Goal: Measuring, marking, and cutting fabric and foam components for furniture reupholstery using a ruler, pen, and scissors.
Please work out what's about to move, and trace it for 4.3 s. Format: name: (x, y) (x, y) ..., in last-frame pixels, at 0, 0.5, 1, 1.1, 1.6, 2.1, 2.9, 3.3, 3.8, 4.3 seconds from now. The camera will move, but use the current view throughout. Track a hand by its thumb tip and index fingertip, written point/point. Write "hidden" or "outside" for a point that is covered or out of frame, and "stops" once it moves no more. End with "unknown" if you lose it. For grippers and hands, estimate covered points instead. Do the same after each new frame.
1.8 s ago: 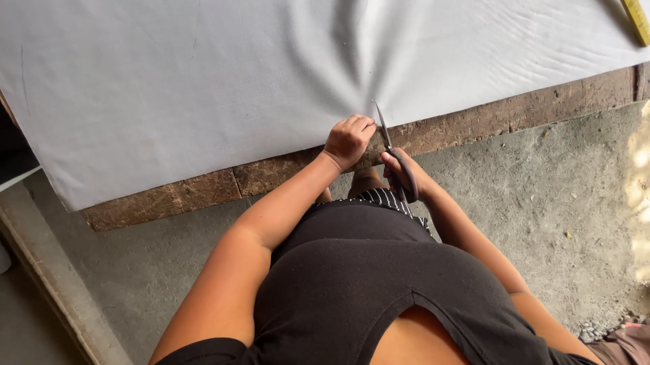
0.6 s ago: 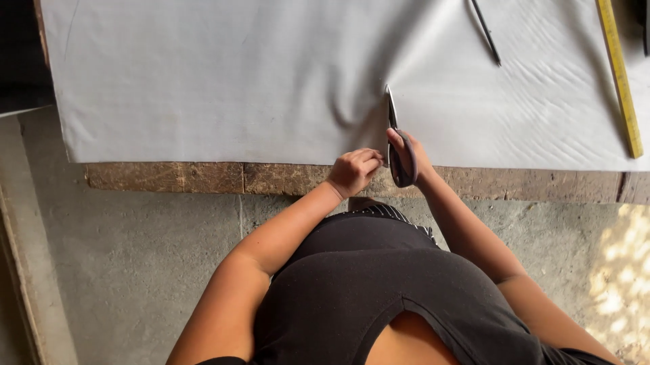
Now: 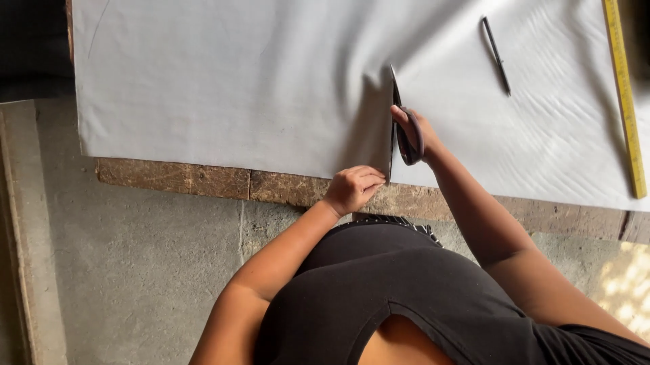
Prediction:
large scissors with dark handles: (400, 112) (397, 78) (391, 46) (388, 42) (385, 15) outside outside outside outside outside
gray two-lobed vinyl fabric piece: (234, 81) (231, 87) (229, 89) (229, 88) (232, 90) (237, 97) (247, 96) (246, 87) stops
left hand: (382, 183)/(382, 185) (375, 185)/(377, 186) (370, 181)/(367, 181) (369, 180)/(364, 179) (374, 182)/(367, 182) (380, 180)/(374, 182) (361, 103)/(349, 98) (344, 100)/(332, 72) stops
right hand: (395, 105)/(398, 122) (387, 72)/(391, 92) (379, 41)/(385, 62) (377, 37)/(383, 60) (369, 17)/(384, 34) (370, 5)/(385, 16) outside outside outside outside

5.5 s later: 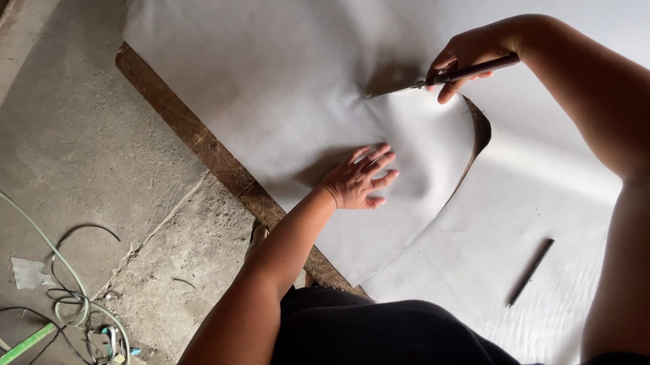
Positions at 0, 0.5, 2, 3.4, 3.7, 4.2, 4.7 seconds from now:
large scissors with dark handles: (435, 80) (404, 92) (332, 138) (309, 88) (323, 68) (348, 35) outside
gray two-lobed vinyl fabric piece: (300, 122) (294, 127) (259, 100) (212, 66) (209, 55) (198, 44) (216, 47)
left hand: (386, 200)/(397, 172) (385, 201)/(398, 171) (342, 151)/(334, 152) (241, 137)/(238, 134) (234, 138)/(230, 136) (234, 138)/(228, 137) (249, 143)/(243, 140)
right hand: (442, 105)/(431, 98) (411, 103)/(403, 110) (321, 123)/(333, 160) (306, 64)/(301, 89) (320, 37)/(318, 69) (338, 5)/(342, 44) outside/(357, 10)

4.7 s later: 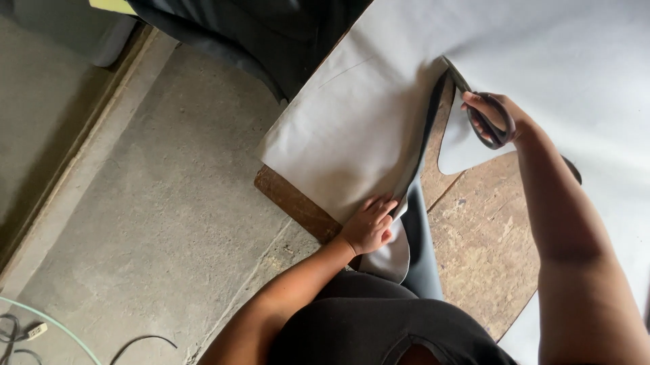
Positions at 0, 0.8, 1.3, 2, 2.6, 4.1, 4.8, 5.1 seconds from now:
large scissors with dark handles: (472, 99) (457, 49) (425, 32) (358, 34) (387, 26) (502, 326) (511, 355) (511, 356)
gray two-lobed vinyl fabric piece: (361, 157) (359, 149) (352, 154) (340, 155) (344, 153) (448, 202) (463, 227) (464, 225)
left hand: (389, 225)/(385, 224) (390, 226)/(386, 226) (393, 229)/(390, 225) (396, 232)/(392, 224) (390, 228)/(386, 222) (462, 276)/(475, 273) (501, 332)/(502, 330) (500, 336)/(501, 332)
right hand: (461, 91)/(466, 111) (457, 58)/(453, 68) (423, 44)/(432, 54) (353, 48)/(367, 52) (382, 38)/(393, 28) (519, 322)/(485, 310) (526, 349)/(496, 341) (527, 349)/(495, 340)

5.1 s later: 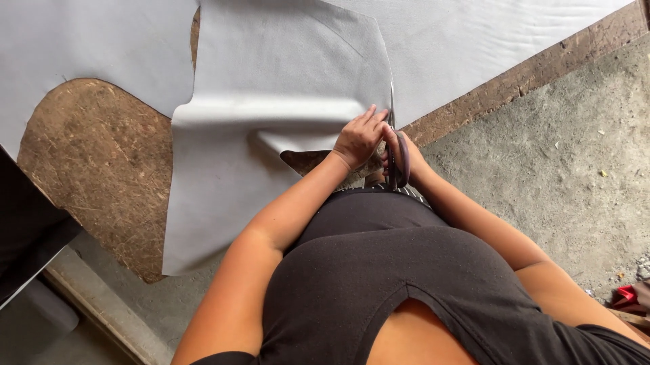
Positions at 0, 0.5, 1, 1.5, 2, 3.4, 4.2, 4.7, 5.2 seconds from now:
large scissors with dark handles: (393, 136) (401, 140) (411, 136) (413, 129) (408, 121) (389, 92) (375, 81) (373, 68) (370, 63)
gray two-lobed vinyl fabric piece: (264, 117) (263, 122) (267, 121) (268, 124) (274, 124) (272, 138) (265, 139) (265, 144) (262, 149)
left hand: (387, 128)/(382, 126) (383, 134)/(378, 132) (384, 144)/(378, 144) (382, 152)/(377, 155) (375, 154)/(374, 152) (367, 175)/(373, 171) (354, 176)/(373, 172) (350, 184)/(370, 182) (346, 189)/(365, 186)
right hand: (385, 123)/(382, 139) (394, 132)/(390, 149) (401, 134)/(403, 147) (401, 127)/(407, 139) (397, 119)/(403, 132) (369, 87)/(384, 104) (356, 77)/(372, 93) (352, 67)/(369, 79) (351, 60)/(368, 74)

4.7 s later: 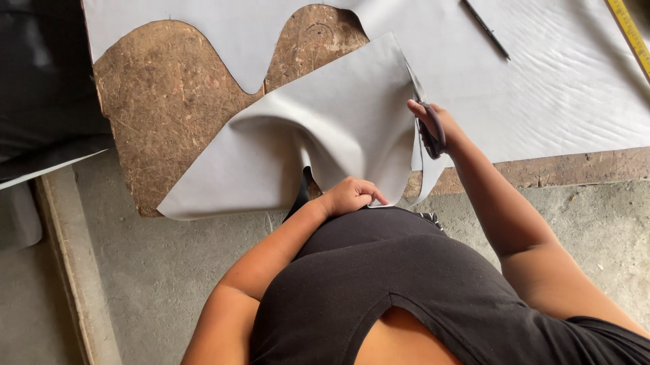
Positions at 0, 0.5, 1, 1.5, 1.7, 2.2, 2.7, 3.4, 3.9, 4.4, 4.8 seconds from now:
large scissors with dark handles: (424, 109) (423, 104) (417, 97) (411, 86) (411, 70) (554, 22) (551, 166) (476, 174) (474, 172) (481, 174) (483, 174)
gray two-lobed vinyl fabric piece: (310, 132) (305, 135) (298, 138) (295, 136) (299, 133) (318, 131) (379, 99) (380, 87) stops
left hand: (367, 197)/(385, 202) (362, 199)/(379, 203) (353, 195)/(367, 202) (343, 198)/(357, 204) (344, 196)/(359, 203) (361, 105)/(366, 88) (469, 115)/(480, 113) (471, 147)/(484, 127) (468, 134)/(472, 127) stops
right hand: (407, 101)/(415, 119) (409, 95)/(417, 114) (404, 86)/(410, 109) (392, 70)/(404, 93) (392, 51)/(404, 78) outside/(546, 0) (539, 157)/(539, 165) (466, 171)/(464, 179) (462, 175)/(463, 169) (470, 175)/(482, 169) (471, 174)/(486, 168)

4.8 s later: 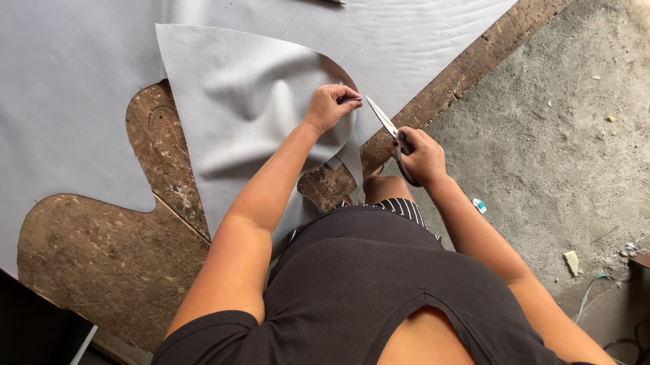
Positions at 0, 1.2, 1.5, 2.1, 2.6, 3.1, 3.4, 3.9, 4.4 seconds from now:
large scissors with dark handles: (398, 140) (414, 122) (433, 98) (463, 86) (444, 106) (440, 108) (441, 113) (449, 119) (438, 114)
gray two-lobed vinyl fabric piece: (254, 127) hidden hidden (294, 75) (295, 66) (287, 58) (288, 57) (284, 54) (287, 49)
right hand: (387, 147)/(398, 131) (400, 128)/(413, 114) (419, 108)/(433, 95) (446, 98)/(461, 81) (437, 119)/(441, 104) (434, 121)/(437, 108) (431, 125)/(438, 111) (440, 130)/(446, 115) (434, 125)/(438, 107)

